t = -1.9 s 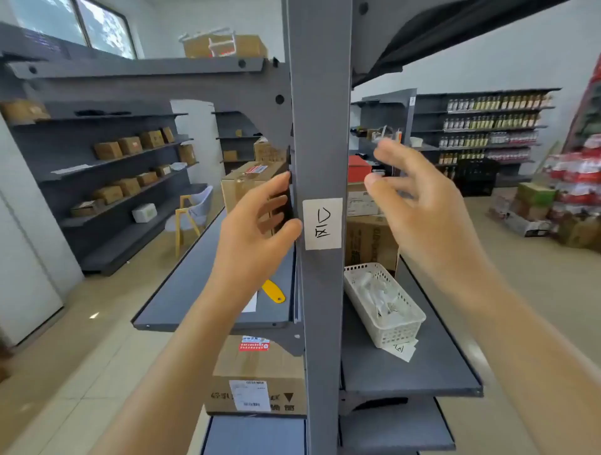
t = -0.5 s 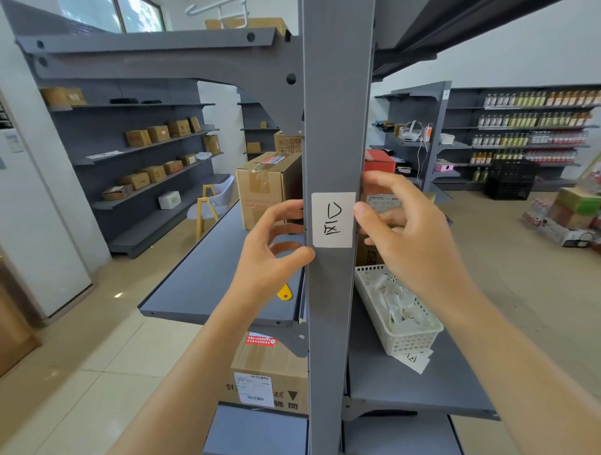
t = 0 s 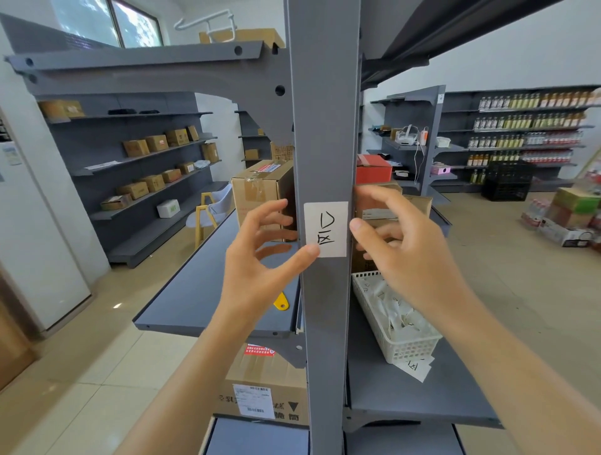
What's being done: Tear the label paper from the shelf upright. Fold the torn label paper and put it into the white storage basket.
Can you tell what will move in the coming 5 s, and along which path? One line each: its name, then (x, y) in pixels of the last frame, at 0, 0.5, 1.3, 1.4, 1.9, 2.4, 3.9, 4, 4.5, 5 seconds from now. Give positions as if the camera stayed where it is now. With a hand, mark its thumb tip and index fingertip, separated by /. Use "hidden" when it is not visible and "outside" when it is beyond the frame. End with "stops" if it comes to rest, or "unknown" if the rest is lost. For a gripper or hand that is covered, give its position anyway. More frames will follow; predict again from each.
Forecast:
white paper label marked D: (326, 229) (326, 230) (327, 225) (325, 231) (338, 270) (426, 230) (420, 264) (418, 261) (431, 262) (452, 265)
left hand: (314, 243)/(287, 205) (307, 256)/(302, 253) (302, 235)/(303, 235) (294, 231)/(296, 235) (320, 270)/(320, 268) (412, 247)/(410, 232) (409, 261)/(419, 253) (405, 263)/(420, 257) (430, 260)/(426, 242) (437, 274)/(456, 260)
right hand: (356, 219)/(357, 186) (358, 219)/(356, 185) (354, 221)/(363, 225) (347, 214)/(353, 220) (341, 250)/(353, 217) (440, 218)/(437, 212) (432, 256)/(415, 246) (441, 260)/(420, 256) (443, 258)/(440, 250) (450, 260)/(456, 255)

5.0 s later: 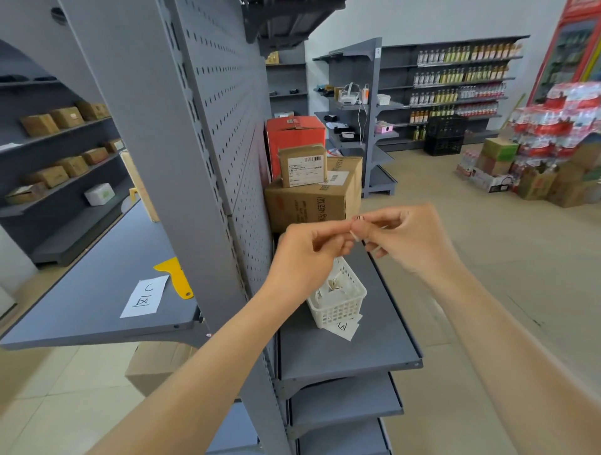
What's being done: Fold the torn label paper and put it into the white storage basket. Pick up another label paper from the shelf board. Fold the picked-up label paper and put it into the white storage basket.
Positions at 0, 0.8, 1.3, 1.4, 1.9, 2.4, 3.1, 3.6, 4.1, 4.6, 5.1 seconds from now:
white paper label marked C: (145, 296) (145, 296) (145, 296) (145, 296) (145, 296) (145, 296) (128, 280) (59, 272) (11, 294) outside outside
left hand: (338, 240)/(356, 223) (296, 219)/(299, 194) (205, 230)/(214, 190) (128, 226)/(129, 183) (31, 238)/(36, 208) (125, 275)/(127, 261) (112, 259)/(120, 262) (61, 261)/(70, 270) (19, 257)/(32, 265) outside outside
right hand: (349, 224)/(354, 218) (329, 222)/(325, 210) (285, 199)/(309, 201) (220, 205)/(243, 205) (78, 230)/(70, 203) (143, 275)/(154, 250) (127, 263)/(143, 240) (71, 251)/(57, 224) (26, 257)/(34, 229) outside outside

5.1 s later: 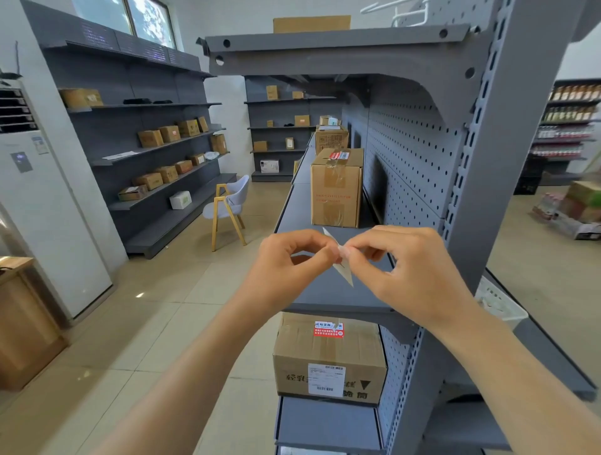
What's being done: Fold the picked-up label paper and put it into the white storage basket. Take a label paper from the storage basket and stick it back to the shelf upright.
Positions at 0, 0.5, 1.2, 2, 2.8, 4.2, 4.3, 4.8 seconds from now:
white paper label marked C: (339, 257) (421, 245) outside (578, 258) (581, 246) (543, 191) (536, 190) (529, 182)
white label backing paper: hidden (383, 248) outside (502, 296) hidden hidden hidden hidden
left hand: (334, 248)/(343, 254) (354, 244)/(369, 256) (561, 250)/(586, 259) (491, 272)/(492, 272) (494, 243)/(498, 240) (498, 160)/(484, 190) (498, 159)/(481, 191) (493, 163)/(458, 175)
right hand: (348, 247)/(339, 255) (443, 240)/(431, 246) outside (578, 254)/(574, 259) (588, 243)/(584, 248) (511, 171)/(508, 188) (509, 171)/(509, 188) (518, 174)/(533, 186)

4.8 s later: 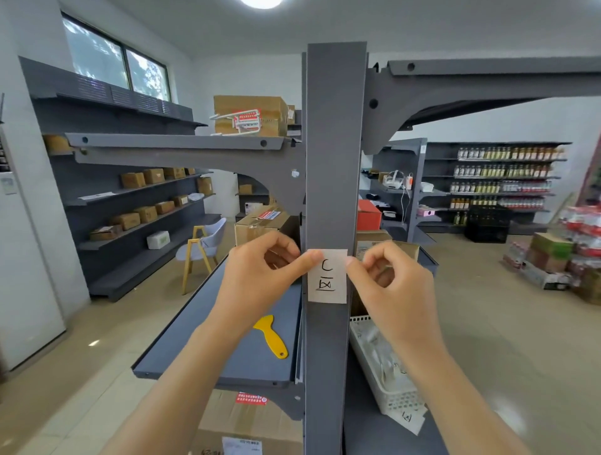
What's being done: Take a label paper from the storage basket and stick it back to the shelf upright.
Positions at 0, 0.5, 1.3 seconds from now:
left hand: (317, 251)/(299, 258) (322, 273)/(306, 268) (329, 276)/(303, 268)
right hand: (351, 259)/(360, 271) (333, 269)/(365, 280) (330, 270)/(363, 277)

